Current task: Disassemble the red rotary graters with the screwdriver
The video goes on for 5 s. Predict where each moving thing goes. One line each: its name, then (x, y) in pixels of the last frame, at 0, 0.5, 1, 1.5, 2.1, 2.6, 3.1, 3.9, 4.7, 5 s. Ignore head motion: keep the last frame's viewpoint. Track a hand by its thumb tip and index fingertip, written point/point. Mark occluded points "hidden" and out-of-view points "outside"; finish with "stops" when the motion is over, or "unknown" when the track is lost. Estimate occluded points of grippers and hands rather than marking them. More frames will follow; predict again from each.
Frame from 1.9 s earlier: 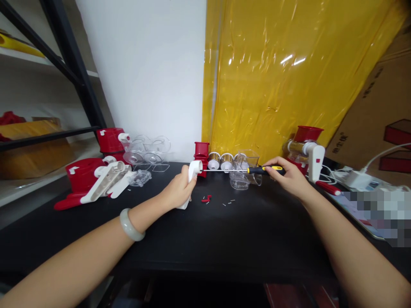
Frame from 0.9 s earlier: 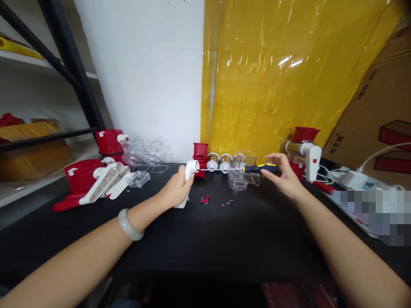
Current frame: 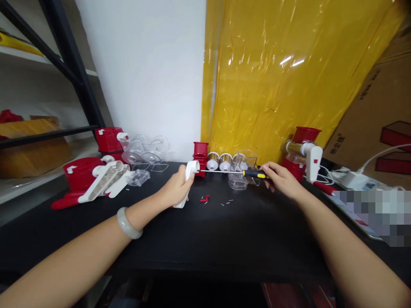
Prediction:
right hand: (261, 166)/(261, 173) (262, 170)/(265, 166) (263, 165)/(266, 168) (269, 160)/(265, 168) (271, 159)/(263, 166) (270, 160)/(267, 163) (263, 168)/(265, 161) (266, 162)/(261, 169) (266, 162)/(263, 168) (273, 160)/(266, 165)

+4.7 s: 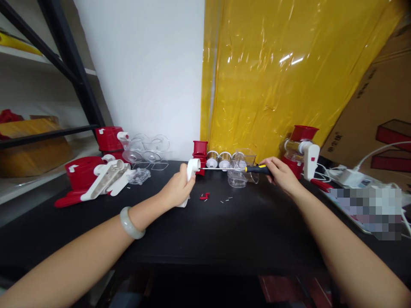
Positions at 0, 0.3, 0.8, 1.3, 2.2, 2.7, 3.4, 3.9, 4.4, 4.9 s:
right hand: (265, 160)/(262, 166) (271, 158)/(265, 163) (267, 164)/(271, 162) (266, 164)/(270, 161) (266, 163)/(269, 163) (265, 161)/(266, 167) (266, 166)/(270, 160) (270, 167)/(270, 160) (266, 167)/(270, 158) (266, 163)/(269, 161)

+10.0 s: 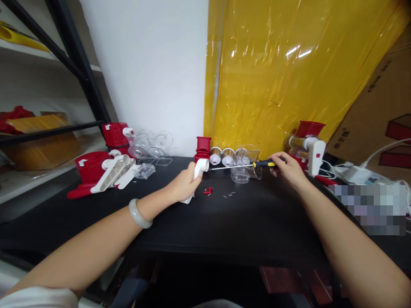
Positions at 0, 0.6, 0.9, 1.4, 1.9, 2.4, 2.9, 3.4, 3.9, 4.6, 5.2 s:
black and yellow screwdriver: (254, 164) (256, 163) (257, 162) (258, 160) (251, 161) (249, 162) (249, 162) (249, 162) (247, 164) stops
white grater crank with red grip: (197, 174) (198, 173) (198, 173) (198, 171) (193, 165) (189, 164) (189, 163) (188, 163) (188, 163) (189, 163) (184, 173)
left hand: (203, 174)/(196, 175) (204, 175)/(197, 176) (204, 175)/(198, 176) (203, 174)/(198, 173) (198, 168)/(189, 164) (197, 168)/(187, 153) (198, 167)/(188, 154) (197, 167)/(188, 153) (192, 167)/(188, 152) (192, 168)/(188, 156) (188, 167)/(189, 162)
right hand: (270, 156)/(272, 160) (271, 156)/(274, 156) (273, 154)/(277, 155) (276, 153)/(280, 155) (272, 155)/(276, 156) (273, 156)/(276, 156) (271, 156)/(274, 157) (270, 156)/(273, 157) (274, 156)/(268, 162) stops

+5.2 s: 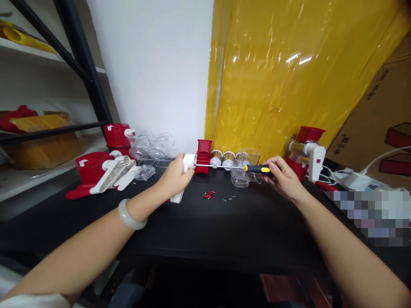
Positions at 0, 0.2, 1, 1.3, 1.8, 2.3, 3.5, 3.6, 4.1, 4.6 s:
white grater crank with red grip: (184, 176) (183, 182) (185, 189) (184, 190) (185, 186) (186, 189) (183, 184) (183, 182) (188, 181) (184, 185)
left hand: (189, 170)/(189, 165) (189, 175)/(190, 172) (192, 180)/(191, 179) (193, 183)/(194, 183) (192, 178)/(190, 176) (194, 182)/(194, 183) (190, 176)/(191, 173) (190, 176)/(191, 174) (194, 176)/(193, 171) (191, 178)/(191, 175)
right hand: (268, 164)/(266, 166) (266, 165)/(265, 167) (259, 163)/(263, 177) (264, 168)/(264, 172) (256, 165)/(260, 181) (267, 162)/(264, 167) (259, 168)/(261, 174) (259, 172)/(261, 169) (270, 158)/(261, 167) (266, 168)/(272, 158)

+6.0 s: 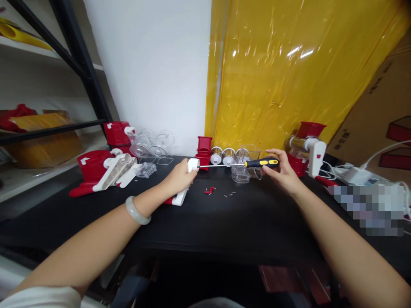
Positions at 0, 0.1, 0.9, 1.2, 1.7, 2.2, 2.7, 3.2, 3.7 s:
right hand: (266, 165)/(268, 153) (275, 156)/(263, 158) (268, 156)/(261, 163) (255, 171)/(256, 166) (254, 166)/(256, 172) (277, 155)/(264, 159) (266, 165)/(274, 148) (264, 164)/(269, 156) (266, 164)/(271, 157)

